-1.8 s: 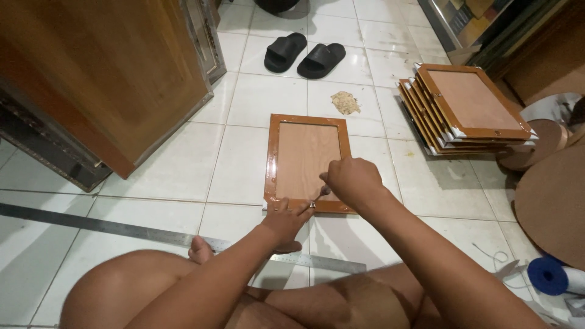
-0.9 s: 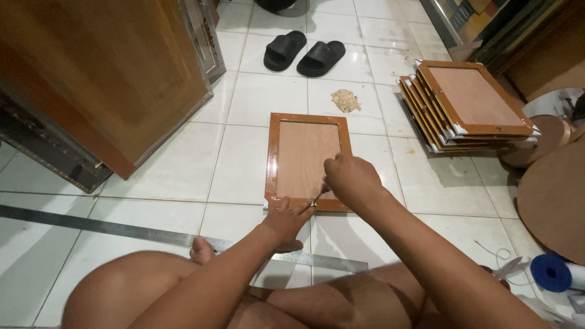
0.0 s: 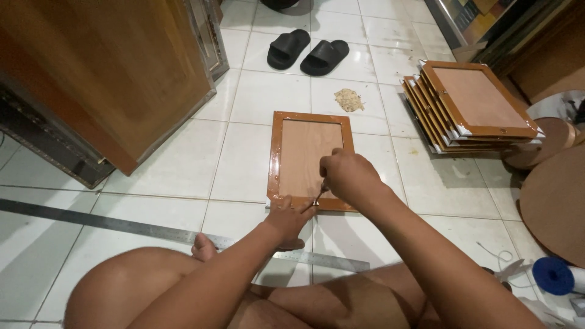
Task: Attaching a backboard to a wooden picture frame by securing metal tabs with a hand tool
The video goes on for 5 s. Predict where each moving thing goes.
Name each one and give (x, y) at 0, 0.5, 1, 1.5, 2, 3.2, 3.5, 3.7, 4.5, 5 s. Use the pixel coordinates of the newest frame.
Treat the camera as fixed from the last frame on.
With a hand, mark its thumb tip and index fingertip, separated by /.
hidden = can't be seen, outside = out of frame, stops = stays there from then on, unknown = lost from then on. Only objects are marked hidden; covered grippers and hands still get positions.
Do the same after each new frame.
right hand: (326, 182)/(327, 172) (317, 186)/(324, 144) (335, 185)/(329, 177) (324, 184)/(336, 173) (330, 186)/(322, 183) (336, 183)/(336, 175) (341, 190)/(323, 172) (321, 190)/(326, 145) (332, 191)/(321, 150) (331, 181)/(333, 177)

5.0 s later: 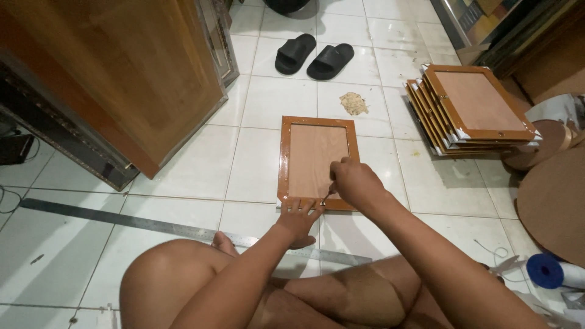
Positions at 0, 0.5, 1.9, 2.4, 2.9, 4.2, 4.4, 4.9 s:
right hand: (336, 184)/(338, 180) (323, 188)/(329, 154) (327, 191)/(325, 191) (324, 180)/(345, 180) (332, 187)/(321, 179) (329, 188)/(338, 178) (332, 189)/(332, 188) (318, 181)/(334, 158)

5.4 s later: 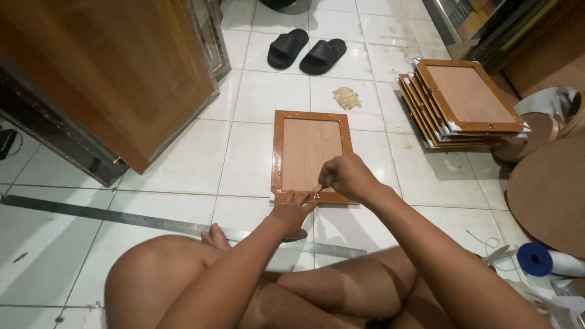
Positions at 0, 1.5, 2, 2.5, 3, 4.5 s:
right hand: (331, 183)/(321, 182) (337, 174)/(340, 171) (320, 186)/(321, 143) (330, 180)/(329, 177) (319, 174)/(340, 175) (312, 184)/(319, 151)

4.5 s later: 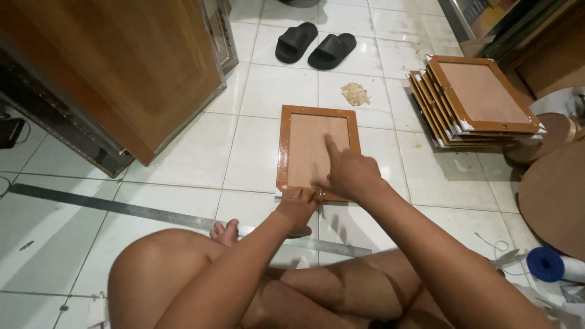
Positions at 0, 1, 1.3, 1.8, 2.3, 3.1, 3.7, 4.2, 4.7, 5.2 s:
right hand: (321, 182)/(329, 148) (331, 180)/(343, 173) (331, 181)/(323, 176) (329, 178)/(339, 168) (325, 189)/(319, 148) (329, 186)/(327, 145) (342, 181)/(326, 175) (343, 174)/(341, 174) (323, 179)/(334, 135) (340, 177)/(329, 178)

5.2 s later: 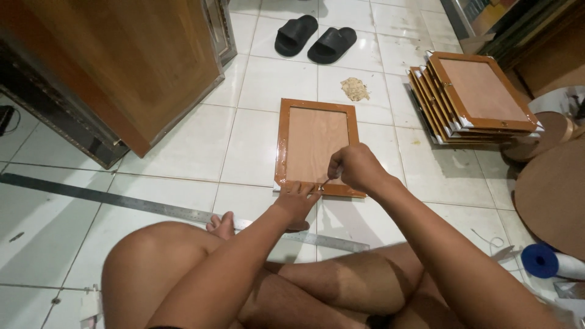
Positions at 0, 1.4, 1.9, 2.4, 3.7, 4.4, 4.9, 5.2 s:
right hand: (340, 171)/(328, 172) (337, 168)/(335, 167) (320, 166)/(337, 152) (342, 171)/(328, 164) (339, 164)/(340, 164) (335, 169)/(343, 164) (319, 183)/(321, 133) (328, 171)/(341, 163)

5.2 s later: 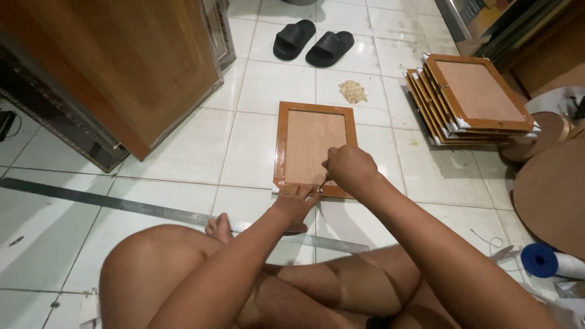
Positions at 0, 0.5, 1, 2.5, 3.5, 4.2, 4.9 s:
screwdriver with clear and red handle: (328, 177) (337, 175) (357, 206) (371, 223) stops
right hand: (327, 173)/(341, 165) (352, 168)/(339, 165) (347, 185)/(345, 177) (324, 184)/(325, 181) (447, 211)/(446, 211) (461, 214)/(452, 212) (330, 178)/(330, 175)

